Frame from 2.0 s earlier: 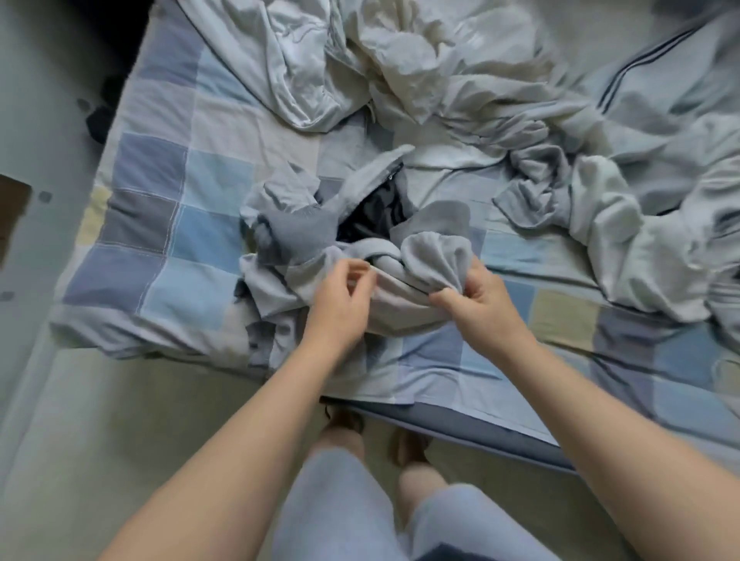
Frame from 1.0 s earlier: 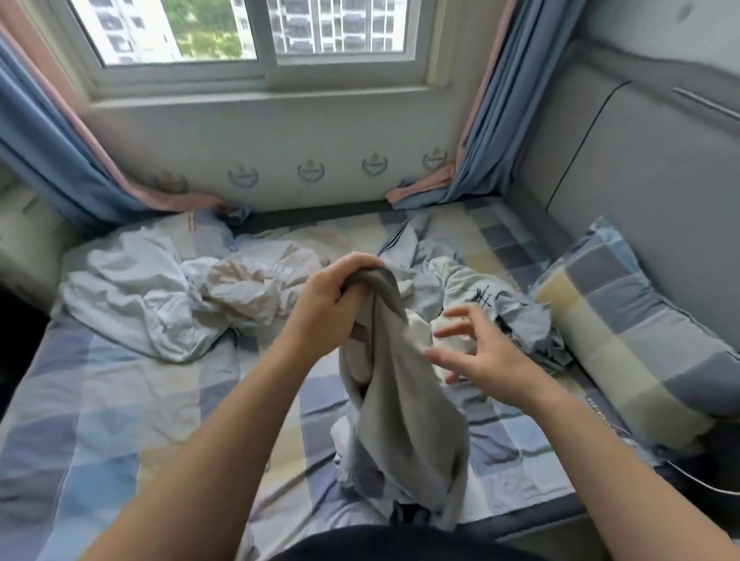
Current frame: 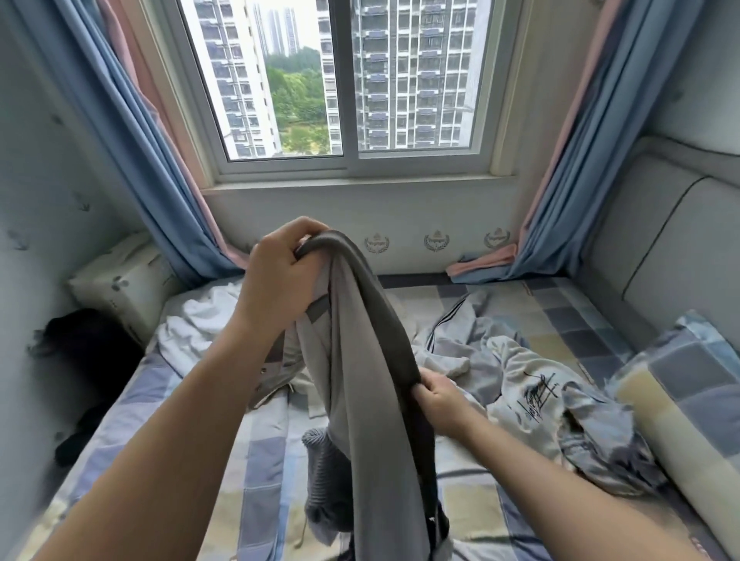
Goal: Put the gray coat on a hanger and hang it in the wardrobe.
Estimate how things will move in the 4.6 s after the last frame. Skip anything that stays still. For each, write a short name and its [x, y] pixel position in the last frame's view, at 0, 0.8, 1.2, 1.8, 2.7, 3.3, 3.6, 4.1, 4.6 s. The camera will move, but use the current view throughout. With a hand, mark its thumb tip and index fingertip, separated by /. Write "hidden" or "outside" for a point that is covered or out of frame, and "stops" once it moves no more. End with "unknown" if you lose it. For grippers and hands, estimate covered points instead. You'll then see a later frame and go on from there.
gray coat with black lining: [376, 411] [428, 444] [420, 415] [395, 484] [425, 420] [443, 429] [437, 484] [421, 489] [455, 479]
left hand: [323, 248]/[338, 242] [461, 378]/[423, 353] [375, 357]/[387, 359] [396, 343]/[415, 341] [415, 448]/[352, 437] [391, 429]/[396, 432] [418, 390]/[429, 389] [400, 462]/[401, 435] [378, 443]/[376, 446]
right hand: [416, 389]/[403, 392] [430, 268]/[433, 271] [480, 272]/[470, 267] [371, 488]/[385, 441] [468, 301]/[450, 301] [505, 316]/[482, 317] [455, 396]/[458, 344] [454, 394]/[442, 386] [525, 394]/[511, 373]

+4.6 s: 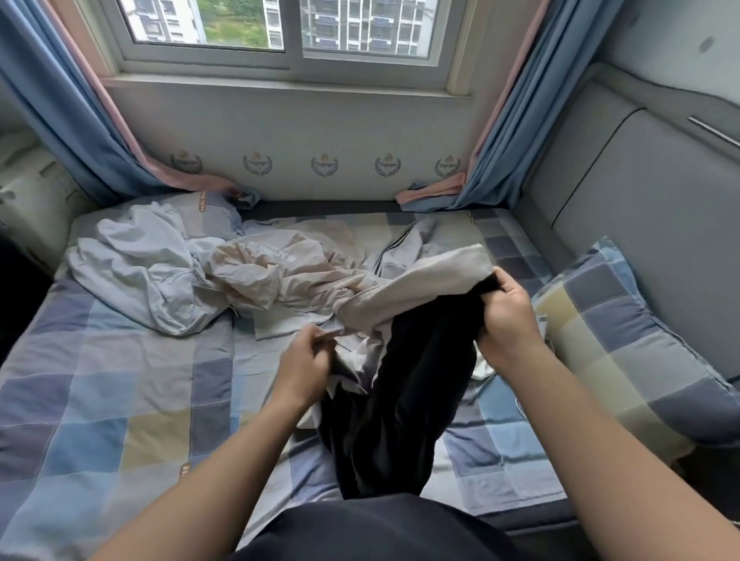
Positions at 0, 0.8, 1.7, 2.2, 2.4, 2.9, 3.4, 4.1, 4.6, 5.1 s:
gray coat with black lining: [399, 370] [343, 437] [399, 423] [342, 468] [292, 468] [215, 500] outside hidden hidden hidden
left hand: [326, 346]/[325, 348] [316, 351]/[323, 338] [356, 374]/[363, 379] [360, 384]/[369, 389] [320, 374]/[320, 383] [228, 440]/[215, 437] outside unknown
right hand: [467, 291]/[457, 272] [345, 397]/[346, 386] [483, 358]/[483, 345] [379, 447]/[389, 394] [345, 450]/[342, 447] [352, 534]/[351, 525] unknown

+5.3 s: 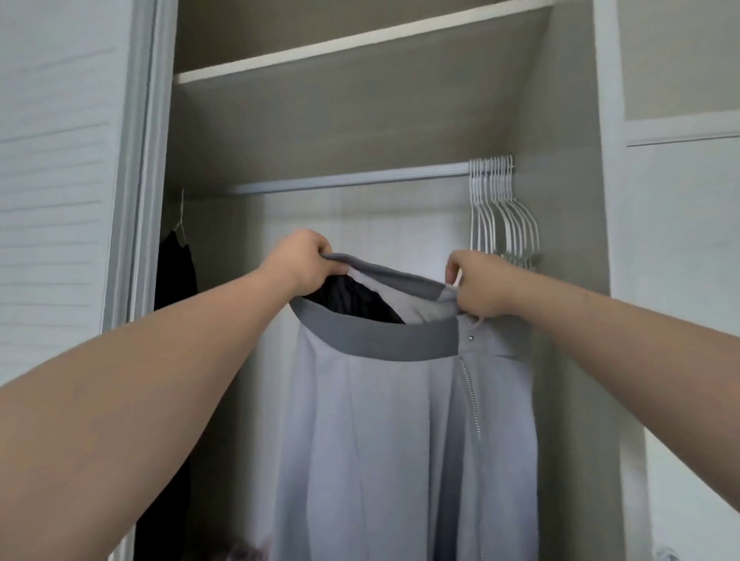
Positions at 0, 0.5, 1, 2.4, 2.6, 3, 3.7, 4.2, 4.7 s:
gray coat with black lining: [405, 422] [374, 380] [367, 360] [359, 338] [356, 338] [365, 336] [420, 503] hidden hidden
white wire hanger: hidden hidden hidden hidden [484, 225] [469, 210] outside hidden hidden
left hand: [346, 269]/[325, 273] [377, 245]/[367, 251] [310, 309]/[304, 309] [346, 246]/[356, 248] [339, 247]/[349, 246] [344, 246]/[353, 245] [391, 246]/[414, 251] outside unknown
right hand: [464, 291]/[450, 287] [378, 270]/[376, 269] [410, 233]/[409, 236] [492, 204]/[490, 193] [504, 204]/[498, 200] [490, 187]/[492, 183] outside unknown

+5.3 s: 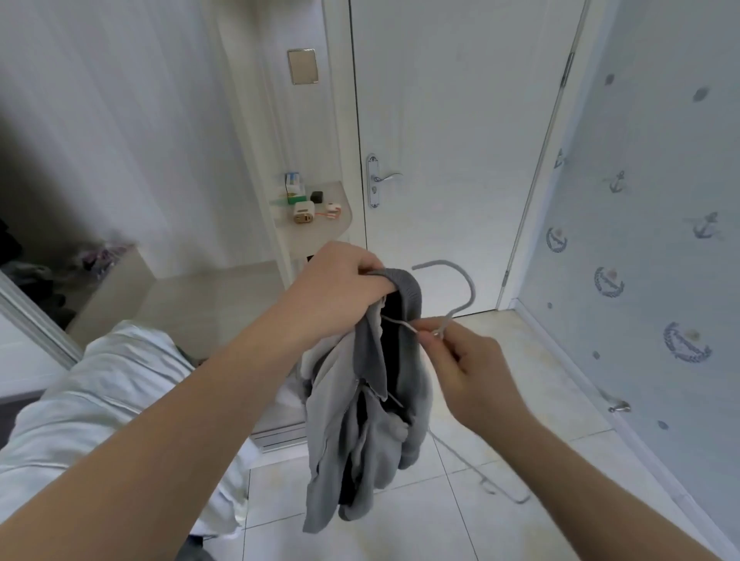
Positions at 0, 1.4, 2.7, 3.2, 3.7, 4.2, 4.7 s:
gray coat with black lining: [364, 399] [333, 445] [327, 485] [364, 477] [369, 473] [374, 456] [384, 430]
white wire hanger: [428, 370] [381, 344] [304, 388] [344, 370] [397, 363] [392, 359] [392, 333]
left hand: [389, 282]/[392, 296] [348, 327]/[343, 342] [268, 407]/[281, 407] [310, 384]/[309, 394] [293, 365]/[306, 368] [282, 349]/[303, 340] [312, 339]/[316, 333]
right hand: [424, 335]/[407, 333] [447, 337]/[438, 329] [434, 380]/[449, 389] [393, 395]/[413, 399] [374, 343]/[385, 350] [372, 348]/[396, 377] [393, 329]/[389, 333]

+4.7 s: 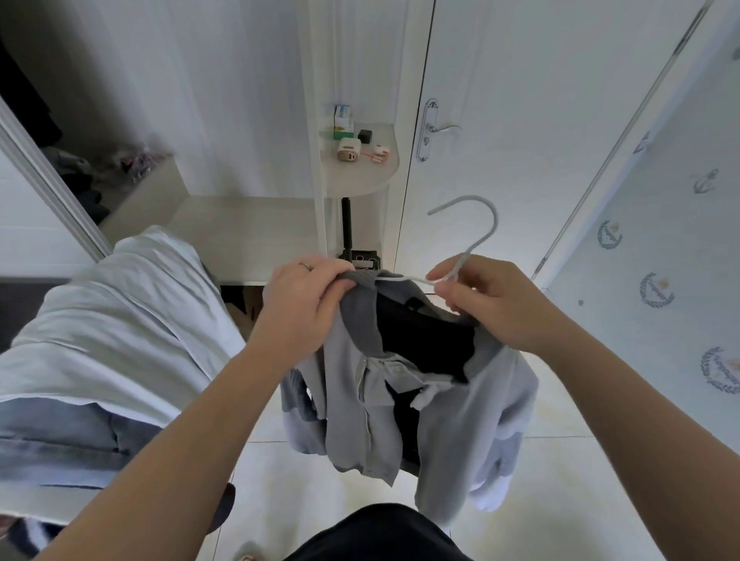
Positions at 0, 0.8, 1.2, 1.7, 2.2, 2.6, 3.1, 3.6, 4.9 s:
gray coat with black lining: [405, 387] [354, 349] [363, 345] [378, 331] [413, 347] [387, 359] [385, 350] [345, 257] outside
white wire hanger: [434, 289] [358, 216] [354, 197] [379, 190] [459, 201] [423, 266] [411, 222] [362, 104] outside
left hand: [344, 278]/[349, 273] [258, 227]/[274, 218] [260, 223]/[276, 217] [277, 206]/[293, 194] [287, 263]/[280, 258] [236, 177]/[227, 216] [322, 246]/[337, 240] [255, 87]/[262, 140] outside
right hand: [436, 284]/[431, 288] [492, 302]/[483, 319] [514, 262]/[503, 281] [508, 245]/[510, 206] [544, 238]/[569, 275] [515, 280]/[538, 311] [493, 240]/[515, 273] [449, 92]/[470, 135] outside

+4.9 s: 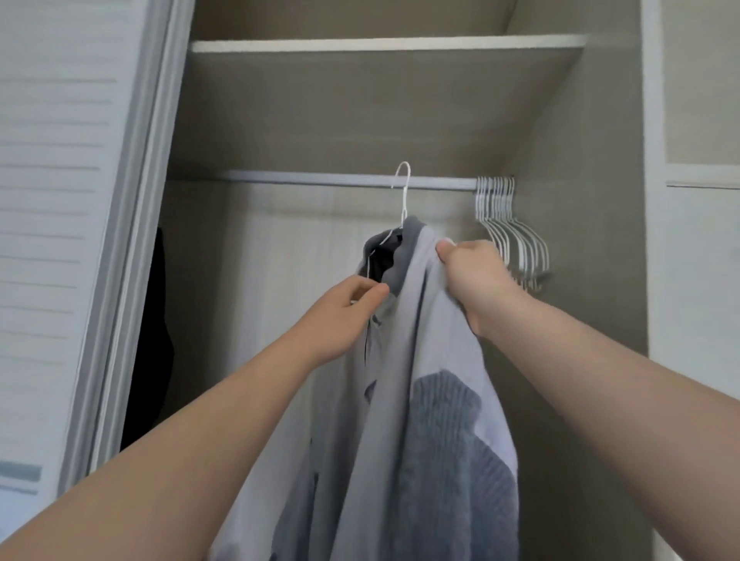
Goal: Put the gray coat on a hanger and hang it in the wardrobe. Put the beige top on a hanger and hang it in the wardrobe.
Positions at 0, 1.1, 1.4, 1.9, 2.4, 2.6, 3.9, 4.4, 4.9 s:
gray coat with black lining: [405, 411] [344, 322] [309, 329] [258, 334] [186, 340] [167, 350] hidden hidden hidden
white wire hanger: [401, 229] [343, 216] [337, 213] [283, 216] [214, 216] [200, 218] hidden hidden hidden
left hand: [384, 285]/[388, 293] [322, 300]/[327, 292] [291, 310]/[294, 302] [228, 309]/[232, 304] [181, 305]/[182, 293] [167, 308]/[169, 294] unknown
right hand: [441, 242]/[449, 266] [353, 219]/[357, 227] [340, 238]/[338, 245] [282, 250]/[275, 252] [199, 242]/[196, 246] [180, 244]/[177, 242] unknown

